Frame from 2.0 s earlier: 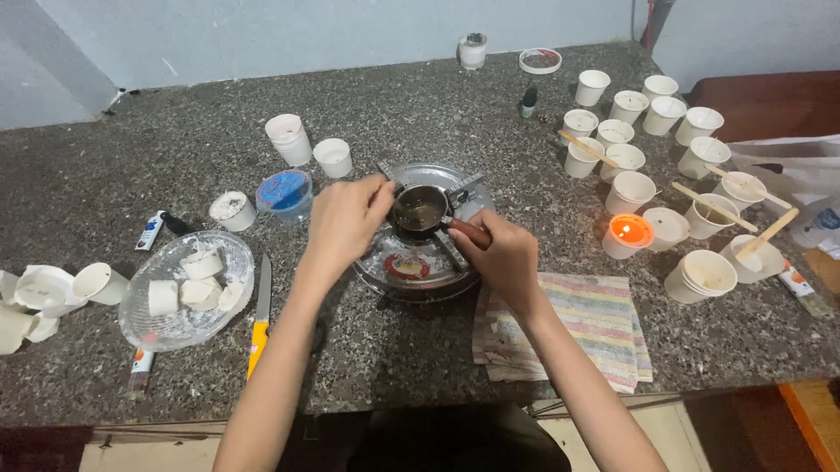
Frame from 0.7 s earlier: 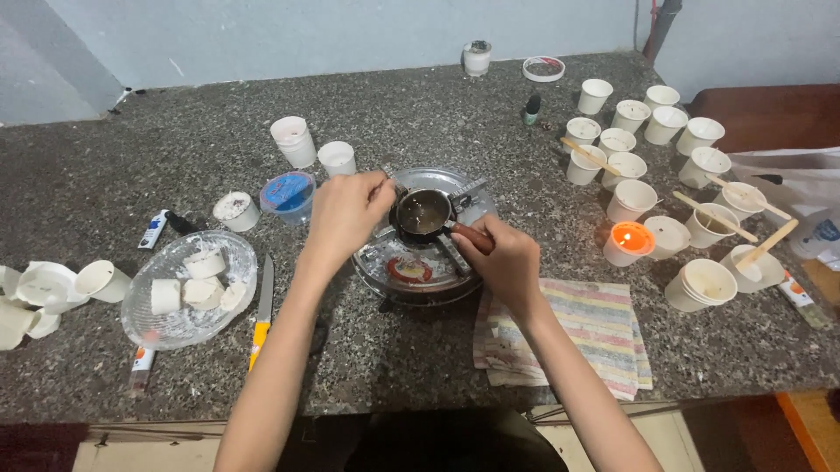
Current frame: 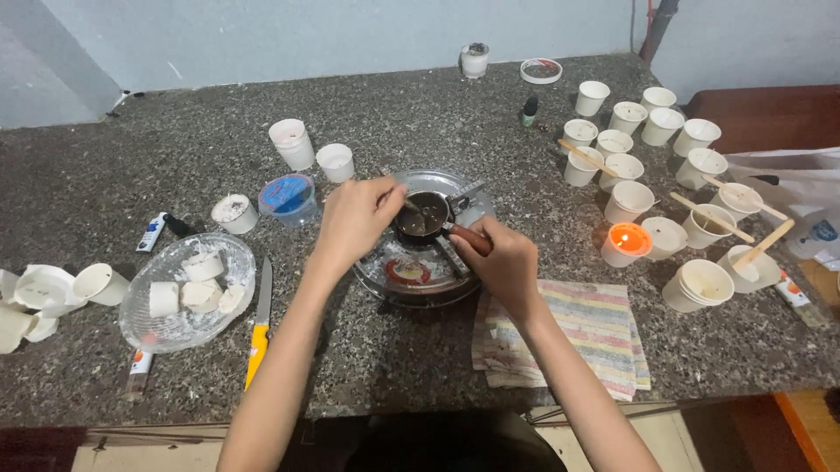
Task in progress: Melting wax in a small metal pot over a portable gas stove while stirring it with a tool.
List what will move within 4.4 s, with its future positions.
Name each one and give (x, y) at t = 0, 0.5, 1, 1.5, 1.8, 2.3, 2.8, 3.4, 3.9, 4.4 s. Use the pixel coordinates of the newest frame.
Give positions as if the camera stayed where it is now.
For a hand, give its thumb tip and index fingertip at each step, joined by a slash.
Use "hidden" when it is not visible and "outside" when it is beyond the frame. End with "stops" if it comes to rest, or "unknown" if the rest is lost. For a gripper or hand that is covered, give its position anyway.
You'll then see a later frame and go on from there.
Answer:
thin metal stirring tool: (409, 205) (397, 205) (393, 192) (397, 192) (395, 202) (396, 210) (386, 203) (397, 195) (403, 199) (397, 192)
left hand: (402, 191)/(389, 220) (387, 192)/(377, 221) (384, 184)/(376, 214) (390, 188)/(384, 211) (388, 195)/(379, 218) (388, 196)/(376, 223) (376, 189)/(370, 217) (390, 187)/(383, 215) stops

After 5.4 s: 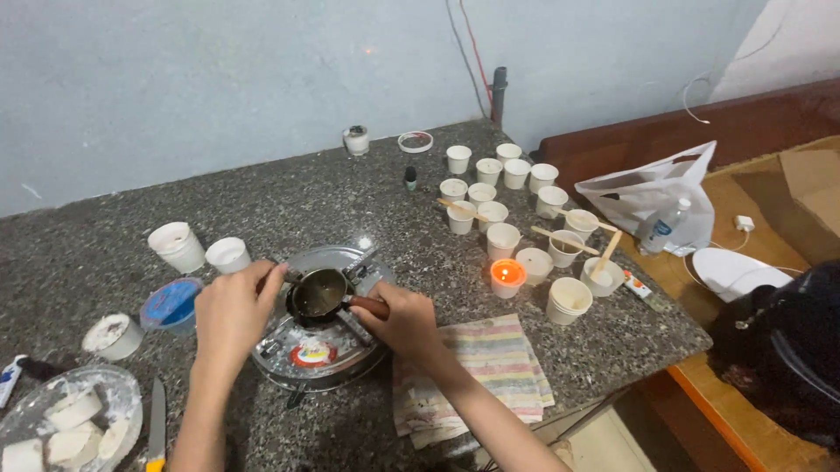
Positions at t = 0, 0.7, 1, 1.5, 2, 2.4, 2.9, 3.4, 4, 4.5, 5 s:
thin metal stirring tool: (291, 278) (290, 279) (289, 280) (290, 275) (298, 284) (301, 293) (303, 291) (299, 288) (293, 280) (289, 276) (288, 276)
left hand: (282, 268)/(276, 296) (282, 272)/(257, 312) (279, 267)/(267, 305) (284, 272)/(274, 294) (286, 275)/(280, 305) (290, 284)/(283, 313) (295, 277)/(288, 306) (291, 274)/(283, 303) (290, 262)/(283, 291) (283, 258)/(275, 292) (282, 260)/(278, 288)

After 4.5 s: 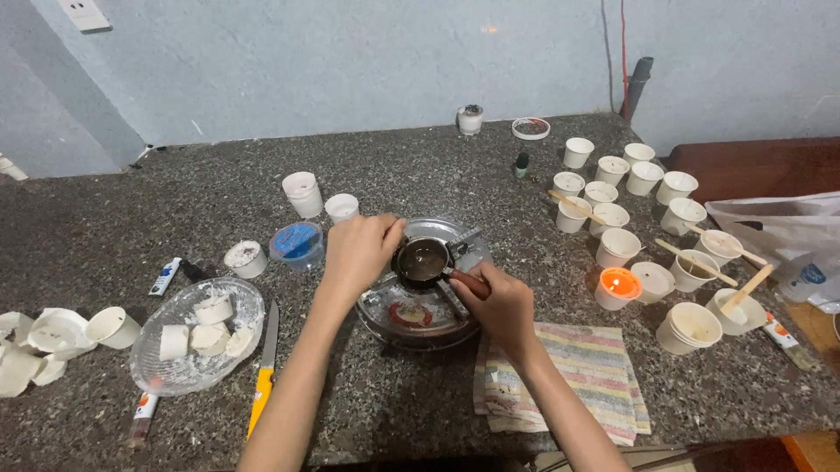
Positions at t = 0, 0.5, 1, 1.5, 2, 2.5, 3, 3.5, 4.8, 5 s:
thin metal stirring tool: (404, 239) (403, 238) (404, 239) (416, 241) (413, 251) (405, 253) (398, 258) (395, 245) (391, 244) (408, 253)
left hand: (402, 220)/(389, 250) (401, 222)/(391, 247) (401, 227)/(389, 251) (408, 225)/(396, 252) (407, 238)/(392, 262) (397, 243)/(388, 267) (392, 249)/(383, 273) (387, 242)/(378, 268) (385, 237)/(374, 264) (400, 244)/(389, 267)

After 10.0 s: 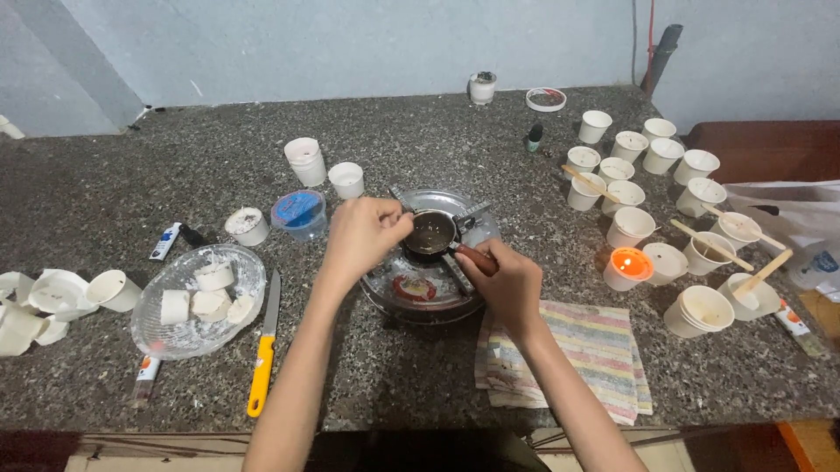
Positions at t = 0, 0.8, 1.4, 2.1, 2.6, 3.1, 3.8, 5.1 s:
small metal pot with wooden handle: (429, 233) (431, 235) (429, 235) (430, 235) (431, 233) (430, 235) (433, 229) (434, 182)
thin metal stirring tool: (412, 228) (426, 234) (412, 226) (417, 234) (413, 238) (395, 253) (407, 193) (407, 193)
round silver portable gas stove: (427, 258) (427, 258) (427, 258) (427, 258) (427, 258) (427, 258) (433, 253) (436, 204)
left hand: (410, 221)/(392, 243) (418, 229)/(402, 247) (406, 217)/(389, 239) (409, 230)/(392, 249) (406, 229)/(385, 251) (384, 241)/(372, 272) (366, 275)/(330, 255) (395, 191)/(382, 210)
right hand: (459, 260)/(477, 262) (460, 260)/(479, 262) (459, 258)/(479, 261) (460, 258)/(478, 262) (462, 259)/(479, 262) (464, 259)/(482, 261) (464, 256)/(480, 259) (459, 202)/(479, 207)

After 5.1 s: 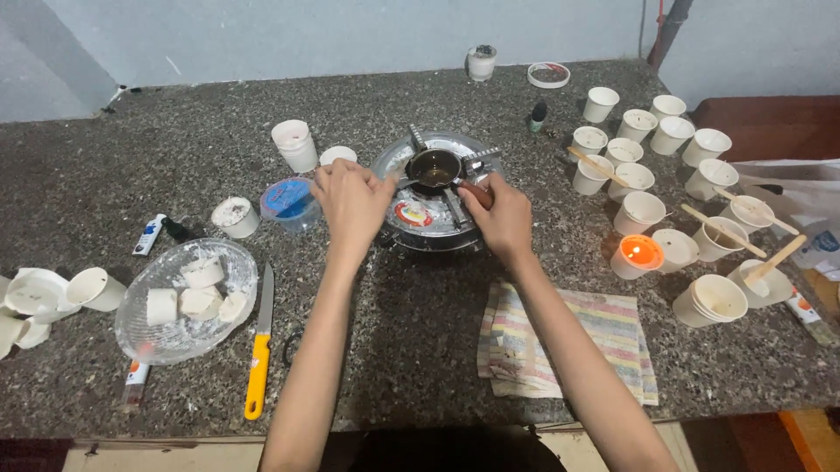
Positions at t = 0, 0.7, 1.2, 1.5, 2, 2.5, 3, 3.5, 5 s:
white paper cup: (717, 299) (717, 299) (717, 299) (721, 305) (717, 310) (731, 308) (760, 259) (460, 284) (427, 301)
left hand: (393, 180)/(380, 201) (410, 171)/(387, 158) (712, 298)/(731, 257) (716, 323)/(735, 278) (718, 333)/(721, 291) (733, 331)/(741, 284) (766, 286)/(800, 237) (478, 309)/(479, 255) (667, 211)/(662, 208)

